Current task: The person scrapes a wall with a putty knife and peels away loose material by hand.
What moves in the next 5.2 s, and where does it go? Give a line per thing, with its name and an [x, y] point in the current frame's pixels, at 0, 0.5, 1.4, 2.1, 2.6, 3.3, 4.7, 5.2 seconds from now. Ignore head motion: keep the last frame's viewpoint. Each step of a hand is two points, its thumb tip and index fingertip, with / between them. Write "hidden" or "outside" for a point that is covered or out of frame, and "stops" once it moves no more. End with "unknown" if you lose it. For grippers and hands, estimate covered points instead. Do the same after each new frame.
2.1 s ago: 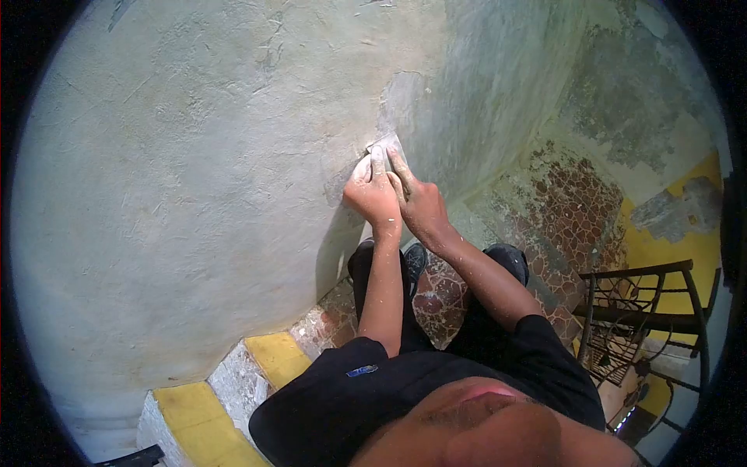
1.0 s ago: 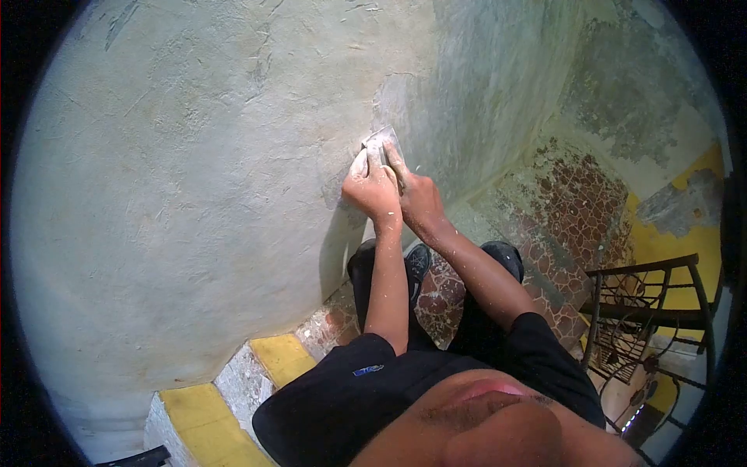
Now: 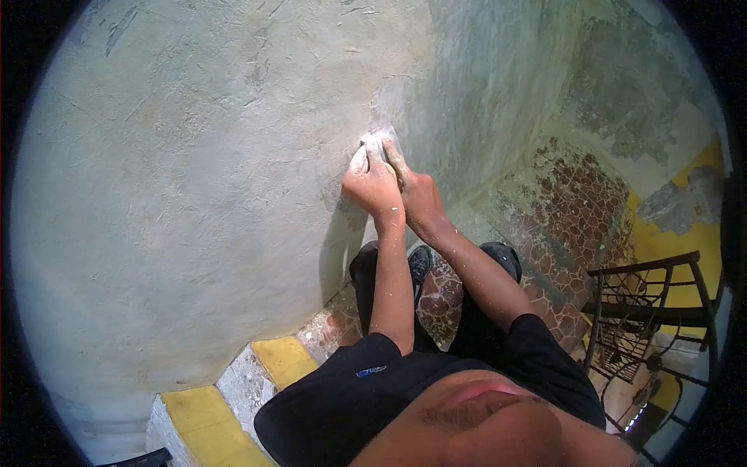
metal putty knife with wooden handle: [384, 155] [390, 127] [446, 124] [393, 177] [386, 176] [375, 156] [381, 167] [385, 162]
left hand: [369, 144]/[372, 150] [374, 117]/[375, 124] [406, 150]/[414, 147] [381, 161]/[384, 174] [371, 165]/[379, 177] [362, 145]/[367, 154] [364, 154]/[367, 160] [366, 149]/[367, 153]
right hand: [383, 176]/[387, 139] [386, 159]/[395, 113] [448, 124]/[469, 113] [394, 181]/[398, 210] [388, 179]/[403, 205] [380, 157]/[395, 189] [380, 170]/[389, 203] [385, 163]/[390, 198]

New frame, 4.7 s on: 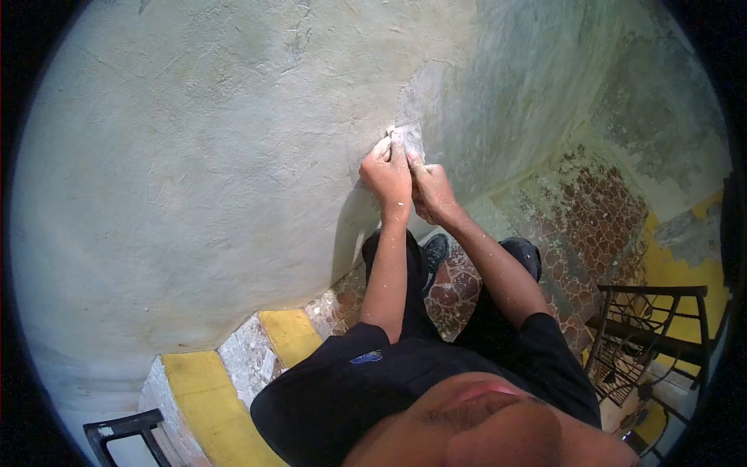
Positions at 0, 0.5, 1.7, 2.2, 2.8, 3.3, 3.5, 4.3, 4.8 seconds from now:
metal putty knife with wooden handle: [412, 149] [416, 145] [417, 135] [425, 108] [419, 125] [433, 94] [469, 65] [413, 156] [408, 161]
left hand: [396, 135]/[398, 141] [399, 130]/[399, 134] [399, 121]/[405, 129] [405, 91]/[406, 101] [404, 113]/[404, 122] [418, 82]/[419, 91] [456, 51]/[453, 63] [397, 151]/[401, 153] [389, 150]/[392, 151]
right hand: [410, 153]/[416, 186] [416, 147]/[417, 182] [415, 141]/[417, 178] [417, 117]/[405, 146] [420, 127]/[421, 164] [424, 110]/[410, 123] [456, 87]/[441, 89] [413, 159]/[430, 184] [407, 160]/[416, 197]

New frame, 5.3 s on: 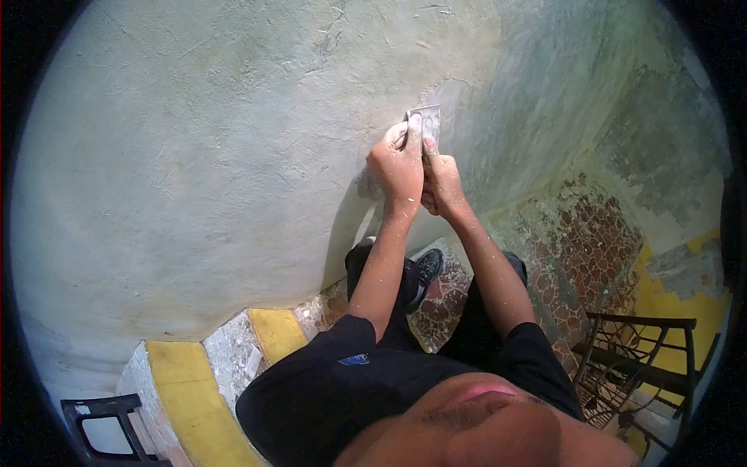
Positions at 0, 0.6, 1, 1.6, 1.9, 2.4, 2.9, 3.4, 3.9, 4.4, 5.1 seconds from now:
metal putty knife with wooden handle: [430, 133] [409, 180] [410, 178] [414, 170] [423, 133] [418, 173] [412, 175] [441, 116] [430, 160] [425, 157] [433, 120]
left hand: [417, 121]/[412, 128] [393, 167]/[397, 171] [395, 167]/[397, 168] [395, 158]/[401, 160] [408, 121]/[408, 128] [403, 165]/[406, 169] [395, 163]/[399, 165] [425, 100]/[425, 109] [412, 154]/[419, 160] [405, 147]/[410, 150] [419, 105]/[415, 109]
right hand: [430, 137]/[430, 174] [408, 181]/[414, 218] [409, 179]/[417, 213] [413, 173]/[425, 204] [422, 139]/[416, 181] [420, 174]/[418, 210] [411, 178]/[418, 214] [443, 114]/[428, 152] [427, 164]/[434, 188] [422, 162]/[429, 187] [435, 120]/[421, 159]

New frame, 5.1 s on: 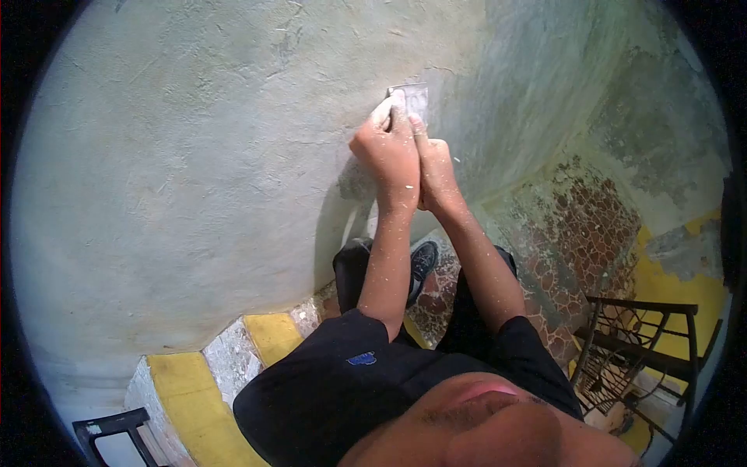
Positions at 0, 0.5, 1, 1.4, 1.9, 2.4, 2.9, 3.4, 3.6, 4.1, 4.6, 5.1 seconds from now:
metal putty knife with wooden handle: [414, 114] [406, 157] [401, 158] [406, 151] [405, 152] [407, 97] [493, 117] [553, 136] [473, 124] [462, 120] [459, 109] [454, 113]
left hand: [397, 100]/[395, 104] [386, 150]/[388, 153] [383, 151]/[382, 152] [389, 142]/[391, 146] [387, 142]/[385, 142] [385, 86]/[388, 91] [437, 174]/[437, 173] [439, 198]/[433, 200] [434, 182]/[430, 184] [427, 179]/[424, 179] stops
right hand: [417, 114]/[404, 157] [405, 159]/[407, 200] [403, 161]/[404, 199] [410, 152]/[404, 187] [406, 154]/[401, 190] [405, 102]/[396, 144] [491, 119]/[494, 157] [517, 139]/[524, 132] [466, 140]/[475, 128] [461, 141]/[468, 112] [461, 133]/[462, 97] [456, 146]/[458, 105]

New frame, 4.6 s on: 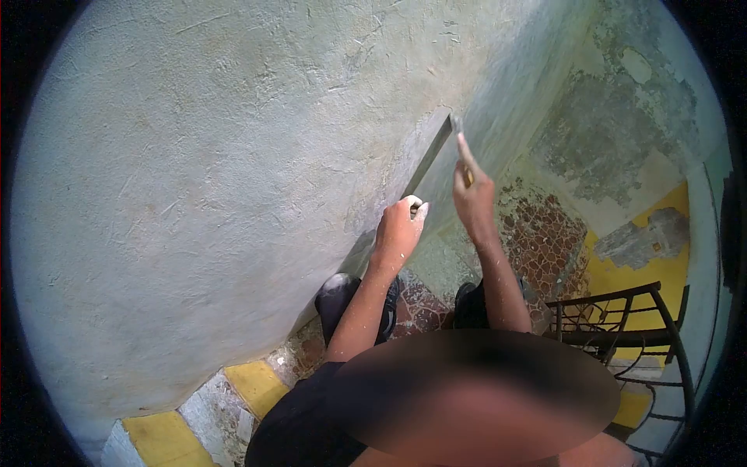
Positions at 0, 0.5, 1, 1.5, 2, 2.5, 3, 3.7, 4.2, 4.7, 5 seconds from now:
metal putty knife with wooden handle: [460, 142] [456, 147] [459, 135] [460, 135] [441, 188] [426, 205] [398, 240] [389, 244] [385, 243] [382, 243] [381, 247]
left hand: [427, 207]/[418, 208] [426, 208]/[418, 208] [425, 215]/[416, 213] [427, 215]/[417, 214] [421, 202]/[413, 212] [422, 194]/[415, 207] [385, 241]/[386, 239] [372, 243]/[373, 240] [369, 244]/[364, 241] [369, 244]/[370, 242] [365, 245]/[370, 245]
right hand: [461, 165]/[464, 132] [456, 177]/[460, 139] [459, 164]/[464, 126] [466, 169]/[467, 127] [444, 204]/[446, 165] [426, 234]/[450, 192] [423, 257]/[428, 251] [414, 256]/[420, 251] [408, 257]/[417, 254] [404, 257]/[414, 257] [399, 264]/[410, 265]

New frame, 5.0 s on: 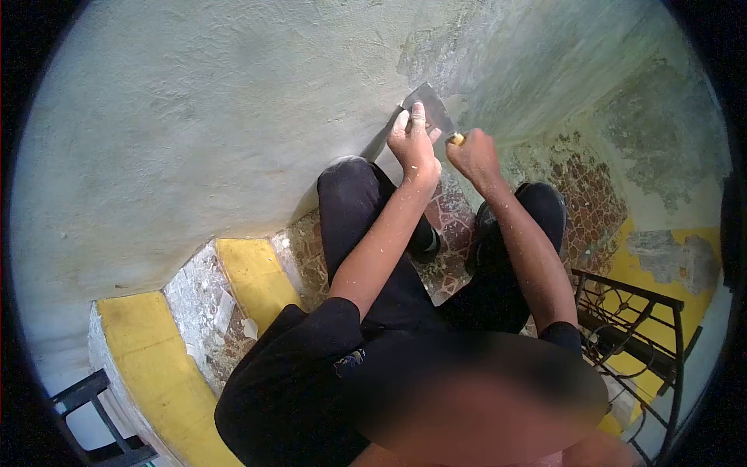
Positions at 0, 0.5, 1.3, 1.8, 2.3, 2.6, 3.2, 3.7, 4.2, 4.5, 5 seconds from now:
metal putty knife with wooden handle: [434, 114] [433, 115] [427, 117] [425, 116] [400, 95] [456, 91] [438, 111] [431, 115] [409, 93] [394, 92] [438, 102]
left hand: [416, 103]/[421, 107] [416, 104]/[411, 106] [413, 102]/[422, 111] [409, 101]/[416, 118] [387, 89]/[402, 94] [440, 115]/[443, 120] [410, 106]/[414, 106] [404, 104]/[406, 103] [382, 88]/[389, 89] [374, 90]/[382, 100] [412, 98]/[418, 106]
right hand: [452, 142]/[464, 148] [449, 147]/[459, 153] [435, 155]/[443, 160] [437, 148]/[447, 153] [410, 126]/[424, 132] [470, 127]/[475, 131] [460, 142]/[469, 145] [446, 148]/[455, 153] [424, 131]/[435, 135] [403, 126]/[411, 131] [464, 133]/[476, 134]

